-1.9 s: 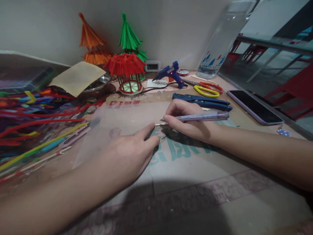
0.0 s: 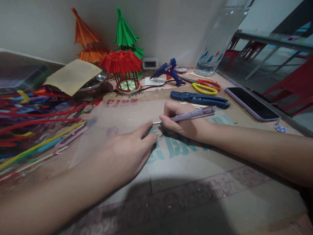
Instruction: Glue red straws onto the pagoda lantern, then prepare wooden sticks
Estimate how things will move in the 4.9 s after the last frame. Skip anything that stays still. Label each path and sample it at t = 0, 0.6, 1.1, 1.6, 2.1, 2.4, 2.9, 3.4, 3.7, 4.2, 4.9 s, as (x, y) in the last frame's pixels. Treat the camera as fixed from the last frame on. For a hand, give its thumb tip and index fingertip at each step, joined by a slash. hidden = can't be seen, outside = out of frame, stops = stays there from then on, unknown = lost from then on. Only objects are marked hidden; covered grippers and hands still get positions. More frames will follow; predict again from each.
purple pen: (188, 116) (189, 115) (188, 115) (188, 115) (191, 111) (181, 123) (177, 126) stops
short wooden stick: (159, 123) (159, 122) (159, 123) (159, 122) (157, 123) (154, 123) (153, 123) (151, 123) (150, 123) (150, 123) hidden
left hand: (146, 146)/(148, 143) (147, 145)/(149, 142) (147, 145)/(150, 142) (147, 145)/(149, 143) (140, 150)/(150, 143) (141, 150)/(152, 141) (142, 149)/(152, 140) (142, 149)/(152, 140) stops
right hand: (159, 118)/(169, 121) (158, 118)/(169, 120) (159, 116)/(169, 120) (159, 117)/(169, 120) (159, 114)/(166, 118) (156, 122)/(153, 124) (155, 123)/(152, 126) stops

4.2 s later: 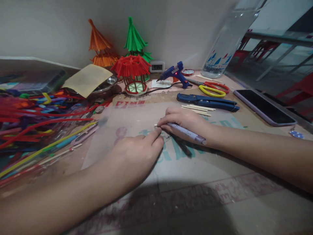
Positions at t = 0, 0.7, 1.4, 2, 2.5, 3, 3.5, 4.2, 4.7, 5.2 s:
purple pen: (184, 131) (183, 130) (182, 132) (182, 132) (183, 132) (197, 113) stops
short wooden stick: (157, 125) hidden hidden hidden hidden (164, 124) stops
left hand: (151, 149)/(159, 141) (151, 147)/(155, 144) stops
right hand: (162, 127)/(158, 127) (160, 127)/(157, 127) (160, 127)/(157, 127) (161, 128)/(157, 128) (160, 127)/(156, 128) (169, 115)/(173, 114) (169, 116)/(177, 118) stops

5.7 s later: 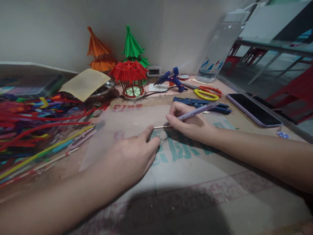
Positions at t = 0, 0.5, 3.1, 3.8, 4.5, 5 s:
purple pen: (193, 114) (193, 116) (193, 133) (181, 132) (174, 132) (181, 123)
short wooden stick: (160, 127) (161, 127) (171, 125) (145, 109) (141, 108) (141, 108)
left hand: (152, 149)/(151, 147) (155, 149)/(155, 143) (158, 147)/(168, 135) (142, 125)/(142, 115) (162, 155)/(165, 147) (161, 156)/(162, 146)
right hand: (166, 117)/(173, 120) (167, 115)/(172, 122) outside/(202, 208) (188, 120)/(194, 118) (170, 128)/(166, 129) (171, 131)/(159, 124)

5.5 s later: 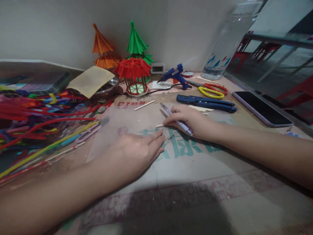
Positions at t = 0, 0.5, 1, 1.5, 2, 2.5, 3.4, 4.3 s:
purple pen: (177, 120) (176, 121) (175, 118) (177, 115) (178, 113) (176, 116) stops
left hand: (161, 150)/(163, 141) (166, 157)/(163, 141) (149, 134)/(149, 131) (107, 140)/(112, 131) (171, 177)/(176, 157) (175, 160)/(177, 135) (155, 149)/(168, 133) (156, 150)/(167, 134)
right hand: (168, 125)/(164, 127) (169, 126)/(164, 127) (167, 124)/(163, 124) (170, 118)/(166, 117) (171, 117)/(168, 118) (170, 122)/(167, 122) (168, 124)/(164, 125) (167, 123)/(162, 125)

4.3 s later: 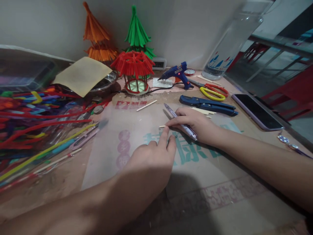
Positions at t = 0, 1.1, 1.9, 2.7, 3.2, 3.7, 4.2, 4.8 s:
purple pen: (180, 122) (180, 123) (209, 125) (204, 124) (213, 93) (247, 95) (247, 94) (208, 107)
short wooden stick: (166, 126) (170, 126) (171, 126) stops
right hand: (172, 127)/(166, 128) (173, 128)/(166, 128) (177, 119)/(182, 118) (174, 124)/(184, 125) (218, 74)/(198, 88) (303, 29)/(256, 89) (309, 26)/(258, 89) (216, 87)/(188, 109)

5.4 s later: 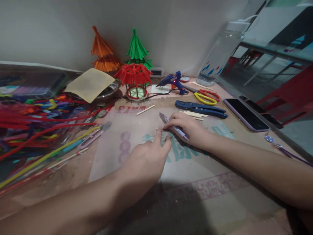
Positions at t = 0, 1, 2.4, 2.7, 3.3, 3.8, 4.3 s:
purple pen: (174, 126) (174, 126) (200, 125) (196, 124) (193, 126) stops
right hand: (169, 131)/(163, 131) (170, 132)/(163, 130) (170, 121)/(178, 122) (168, 124)/(179, 126) (166, 125)/(177, 127) stops

